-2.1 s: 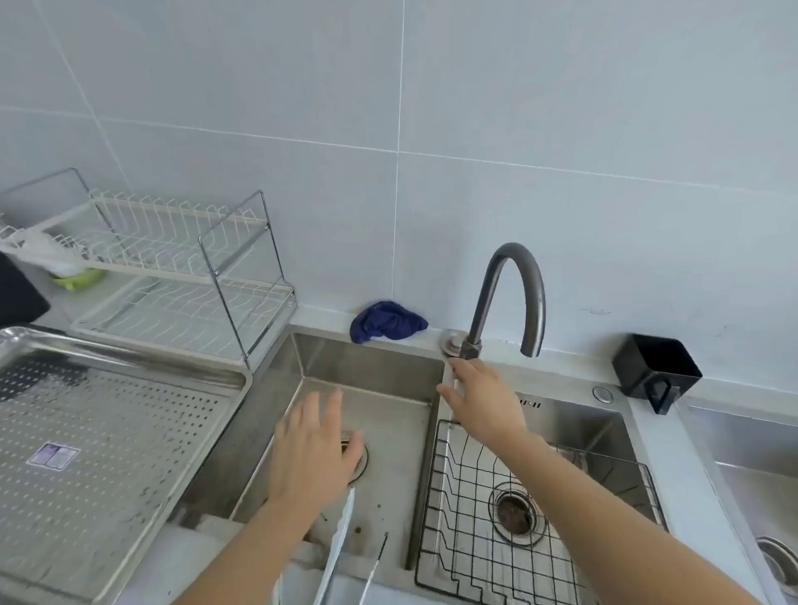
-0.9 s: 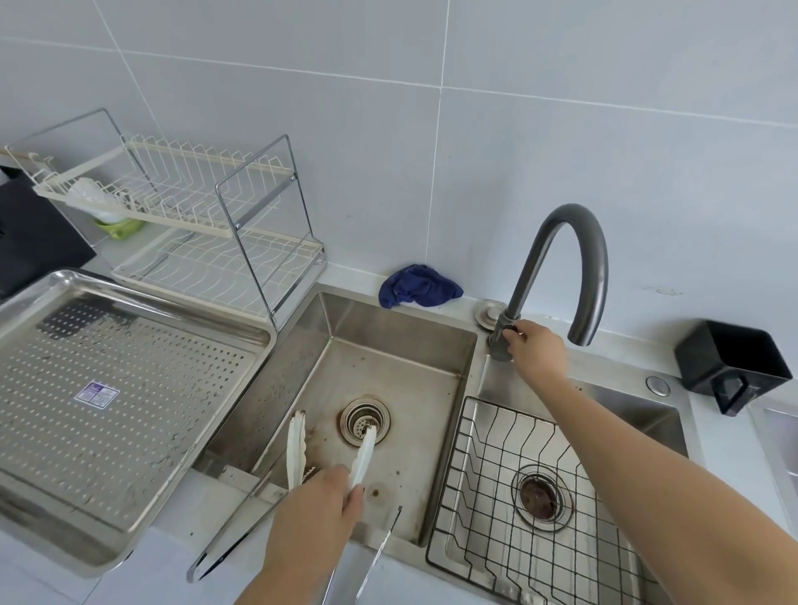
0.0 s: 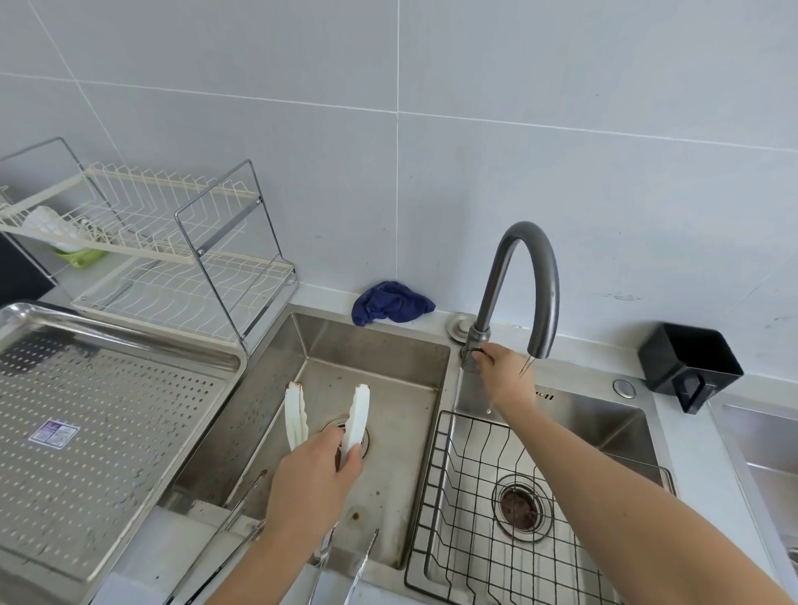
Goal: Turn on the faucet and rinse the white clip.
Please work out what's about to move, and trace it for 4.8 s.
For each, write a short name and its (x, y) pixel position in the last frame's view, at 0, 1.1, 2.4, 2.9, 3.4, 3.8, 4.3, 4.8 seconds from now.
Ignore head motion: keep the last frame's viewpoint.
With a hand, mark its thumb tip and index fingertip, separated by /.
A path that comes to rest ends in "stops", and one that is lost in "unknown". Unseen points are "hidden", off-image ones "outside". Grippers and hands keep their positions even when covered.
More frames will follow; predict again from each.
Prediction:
white plastic tongs: (352, 437) (418, 467) (461, 443) (454, 436) (462, 423) (465, 434) (468, 424) (492, 452)
left hand: (357, 442)/(337, 468) (420, 431)/(415, 462) (455, 468)/(457, 474) (450, 458)/(449, 464) (459, 451)/(461, 459) (463, 443)/(470, 454) (464, 445)/(473, 443) (491, 457)/(490, 453)
right hand: (482, 353)/(477, 367) (444, 422)/(424, 431) (495, 429)/(484, 426) (488, 422)/(481, 410) (483, 422)/(482, 419) (483, 428)/(480, 414) (481, 406)/(485, 392) (532, 366)/(498, 381)

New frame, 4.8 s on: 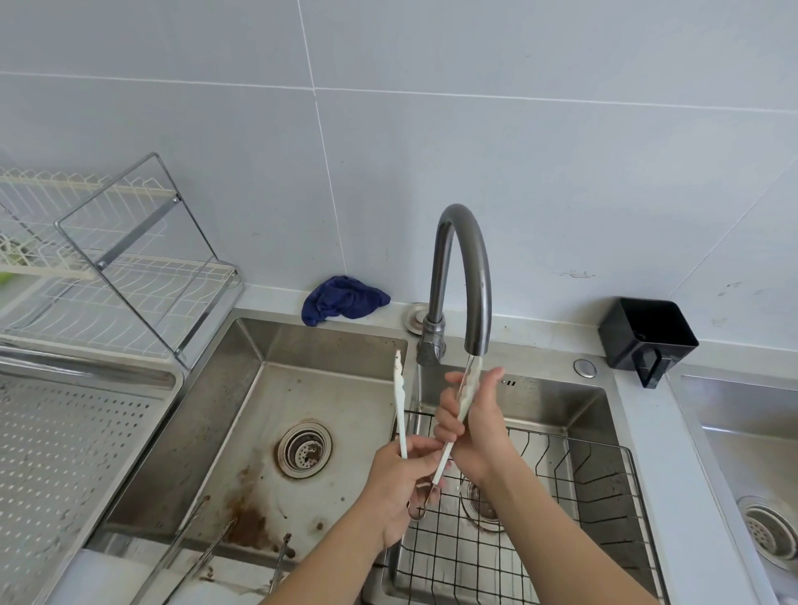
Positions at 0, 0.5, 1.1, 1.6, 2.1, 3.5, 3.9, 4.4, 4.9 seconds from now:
white plastic tongs: (444, 455) (433, 442) (419, 437) (445, 460) (428, 418) (429, 417) (430, 418) (409, 432) (423, 417)
left hand: (445, 459)/(444, 454) (430, 462)/(429, 454) (433, 465)/(435, 456) (434, 481)/(430, 473) (421, 433)/(422, 452) (450, 416)/(455, 439) (434, 457)/(439, 453) (412, 459)/(415, 462) (417, 453)/(421, 456)
right hand: (482, 359)/(448, 377) (453, 355)/(436, 360) (419, 392)/(433, 383) (469, 356)/(464, 387) (455, 342)/(441, 358) (460, 382)/(445, 395) (460, 398)/(457, 388) (448, 406)/(438, 416) (450, 403)/(441, 401)

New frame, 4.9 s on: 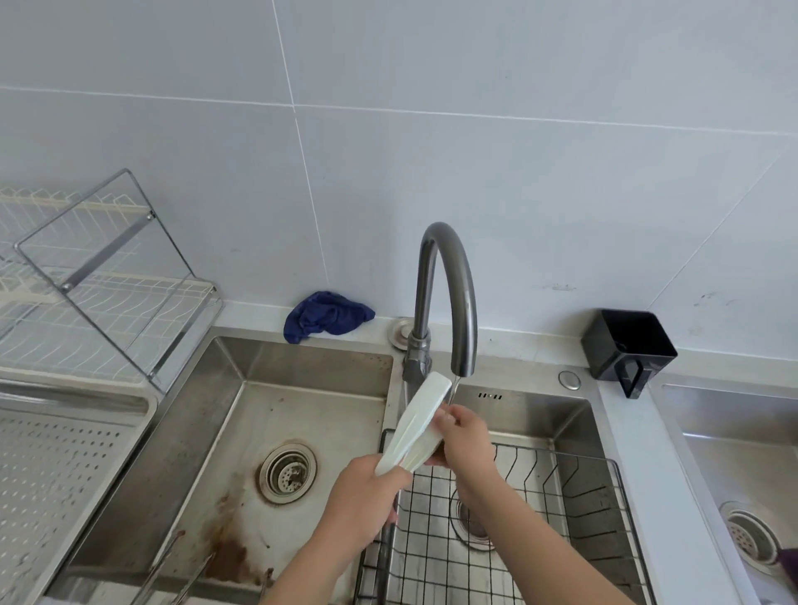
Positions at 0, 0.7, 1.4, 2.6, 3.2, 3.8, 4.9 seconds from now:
white plastic tongs: (410, 437) (395, 450) (394, 452) (420, 446) (432, 481) (460, 466) (433, 471)
left hand: (405, 477)/(408, 478) (392, 475)/(401, 480) (391, 467)/(399, 471) (395, 427)/(400, 421) (405, 428)/(421, 438) (417, 394)/(420, 397) (435, 424)/(427, 446)
right hand: (437, 421)/(428, 419) (439, 407)/(426, 422) (432, 391)/(410, 387) (422, 400)/(434, 409) (456, 427)/(458, 419) (446, 460)/(465, 474) (460, 483)/(453, 460)

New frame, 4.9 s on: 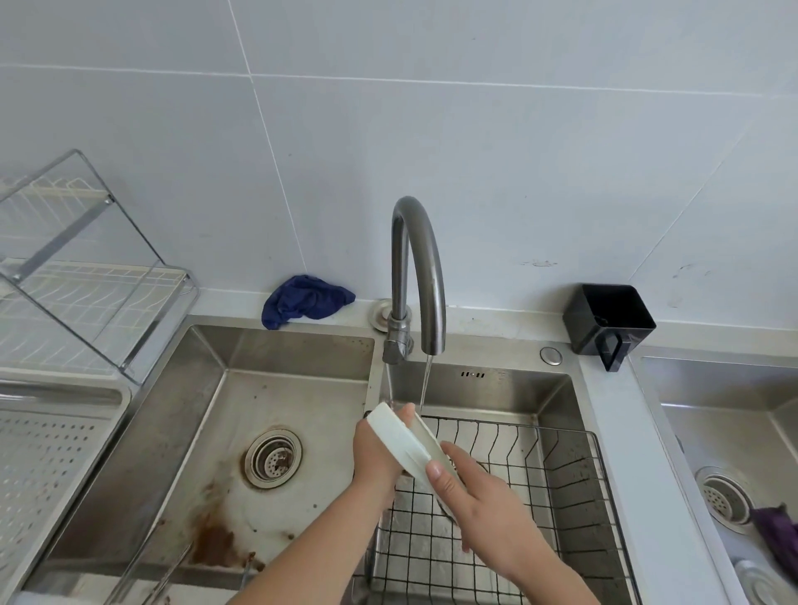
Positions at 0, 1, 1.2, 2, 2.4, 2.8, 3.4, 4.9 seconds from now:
white plastic tongs: (411, 452) (420, 423) (414, 422) (411, 442) (386, 446) (400, 477) (421, 464) (397, 433)
left hand: (414, 405)/(406, 427) (434, 396)/(428, 387) (413, 384)/(417, 393) (346, 387)/(393, 397) (367, 420)/(362, 405) (387, 424)/(389, 409) (420, 415)/(427, 409) (384, 414)/(379, 392)
right hand: (434, 462)/(431, 439) (437, 430)/(432, 406) (429, 431)/(428, 404) (428, 429)/(420, 425) (379, 374)/(382, 381) (410, 375)/(404, 381) (399, 397)/(397, 383) (416, 396)/(406, 406)

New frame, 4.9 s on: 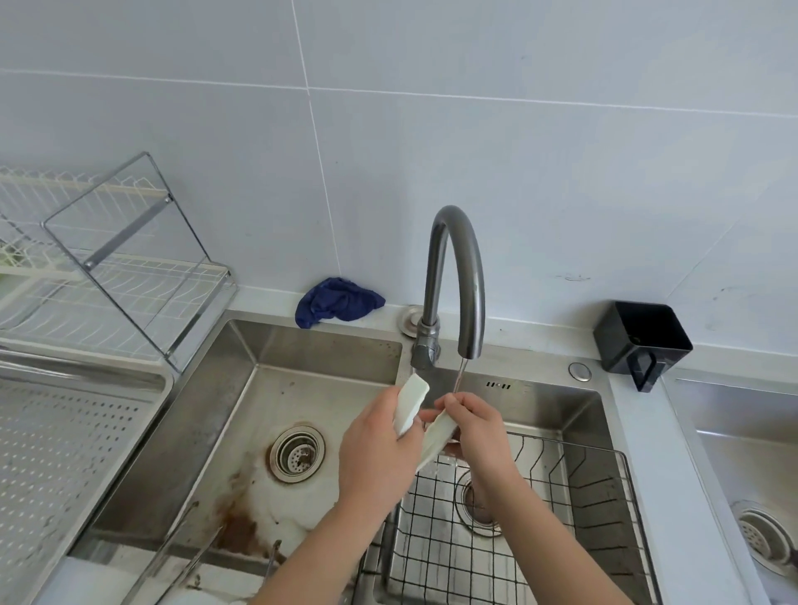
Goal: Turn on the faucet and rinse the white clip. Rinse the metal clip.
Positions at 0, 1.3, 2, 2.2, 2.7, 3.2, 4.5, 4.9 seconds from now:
white plastic tongs: (426, 434) (455, 429) (500, 512) (517, 543) (530, 558) (503, 555) stops
short metal tongs: hidden hidden outside outside outside hidden (354, 524) (407, 475)
left hand: (413, 415)/(409, 393) (424, 406)/(434, 406) (426, 520)/(425, 469) (429, 522)/(423, 475) (429, 525)/(421, 481) (333, 559)/(323, 520) (367, 502)/(371, 501) (418, 485)/(428, 485)
right hand: (444, 401)/(434, 410) (438, 421)/(444, 428) (494, 513)/(516, 488) (497, 548)/(538, 512) (500, 559)/(550, 518) (438, 540)/(452, 509) (436, 525)/(444, 504) (434, 410)/(421, 436)

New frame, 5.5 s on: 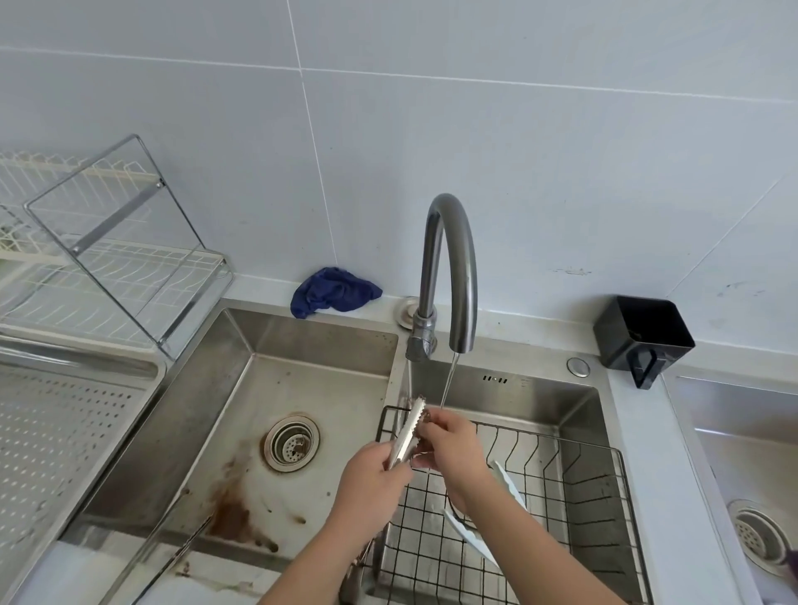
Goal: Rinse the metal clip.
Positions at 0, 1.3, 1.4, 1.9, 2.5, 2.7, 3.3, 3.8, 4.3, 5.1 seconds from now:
short metal tongs: (397, 459) (404, 452) (406, 453) (406, 472) (422, 481) (422, 476) (442, 455) (415, 435) (420, 421) (428, 448)
left hand: (404, 471)/(407, 472) (412, 463)/(421, 462) (416, 467)/(423, 466) (415, 453)/(427, 446) (424, 440)/(436, 450) (429, 430)/(436, 436) (436, 415)/(449, 433) (416, 437)/(404, 463) (425, 423)/(414, 447) (416, 389)/(438, 394)
right hand: (426, 427)/(411, 434) (423, 427)/(423, 407) (438, 417)/(429, 414) (437, 407)/(426, 407) (452, 377)/(436, 411) (451, 382)/(440, 409) (454, 393)/(450, 409) (436, 392)/(428, 412) (428, 392)/(424, 405) (425, 402)/(431, 414)

